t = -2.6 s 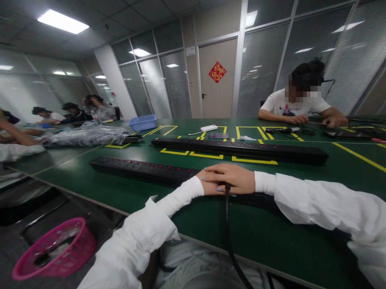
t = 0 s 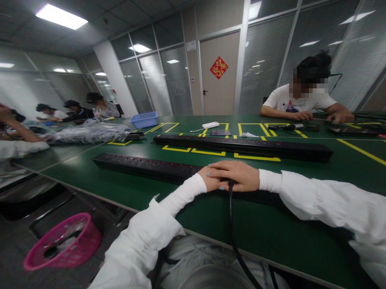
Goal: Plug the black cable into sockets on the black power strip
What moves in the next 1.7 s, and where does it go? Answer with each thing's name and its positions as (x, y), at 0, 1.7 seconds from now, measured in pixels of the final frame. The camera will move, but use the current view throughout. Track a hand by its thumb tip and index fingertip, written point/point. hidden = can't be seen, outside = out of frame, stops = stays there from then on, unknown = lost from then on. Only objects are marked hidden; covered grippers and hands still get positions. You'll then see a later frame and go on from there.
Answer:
black power cable with plug: (232, 231) (221, 236)
left hand: (231, 182)/(232, 169) (212, 179)/(216, 177)
right hand: (224, 188)/(210, 174) (214, 186)/(207, 175)

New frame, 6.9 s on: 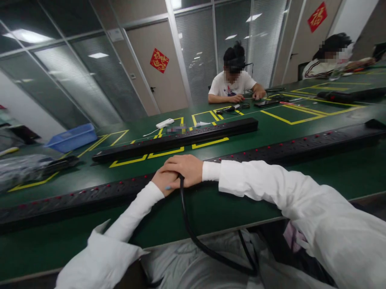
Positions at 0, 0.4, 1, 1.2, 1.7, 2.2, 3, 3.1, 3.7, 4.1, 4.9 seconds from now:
black power cable with plug: (194, 237) (196, 231) (195, 232) (194, 232) (195, 233) (194, 233) (194, 231) (194, 231) (193, 235) (193, 232) (191, 229)
right hand: (169, 187)/(161, 172) (168, 179)/(162, 169) (169, 176)/(165, 169) (170, 176)/(165, 169) (170, 176)/(165, 169) (170, 176)/(164, 169) (169, 176)/(164, 169) (169, 176)/(164, 169) (170, 182)/(158, 174) (169, 177)/(160, 172) (169, 176)/(161, 172)

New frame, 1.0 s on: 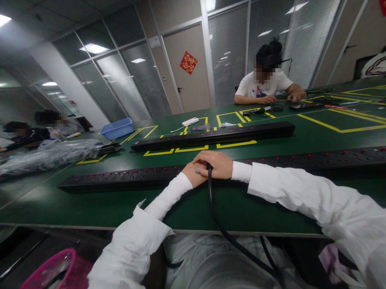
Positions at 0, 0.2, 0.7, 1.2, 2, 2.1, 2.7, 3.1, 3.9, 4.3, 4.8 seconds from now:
black power cable with plug: (221, 227) (220, 228) (221, 228) (220, 228) (220, 227) (220, 227) (220, 229) (220, 226) (218, 223) (218, 223) (225, 218)

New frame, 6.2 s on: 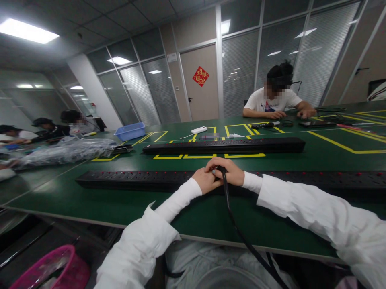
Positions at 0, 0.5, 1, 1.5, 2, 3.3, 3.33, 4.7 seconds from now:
black power cable with plug: (236, 226) (277, 217) (264, 220) (250, 224) (250, 227) (231, 229) stops
left hand: (223, 180)/(218, 174) (229, 188)/(224, 170) (228, 188)/(224, 170) (229, 188)/(221, 173) (229, 188)/(221, 174) (223, 184)/(222, 173) (221, 183)/(222, 173) (215, 180)/(217, 175)
right hand: (216, 174)/(208, 172) (237, 167)/(227, 164) (229, 165)/(224, 168) (224, 170)/(221, 171) (229, 175)/(220, 175) (214, 182)/(202, 170) (213, 181)/(201, 170) (211, 179)/(200, 172)

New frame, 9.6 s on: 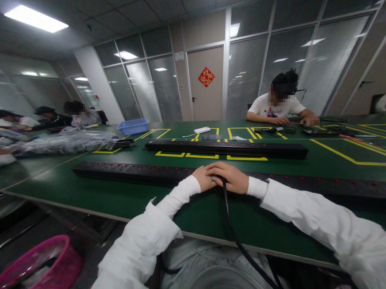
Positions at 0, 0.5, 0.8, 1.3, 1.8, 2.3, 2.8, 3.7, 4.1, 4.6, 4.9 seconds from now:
black power cable with plug: (232, 231) (236, 229) (238, 226) (224, 228) (223, 228) (222, 227) (229, 229) (253, 228) (246, 229) stops
right hand: (216, 178)/(207, 175) (216, 176)/(208, 171) (217, 173)/(210, 165) (219, 174)/(211, 170) (219, 176)/(211, 171) (219, 176)/(210, 171) (226, 177)/(218, 173) (239, 177)/(231, 172) (236, 181)/(224, 174) stops

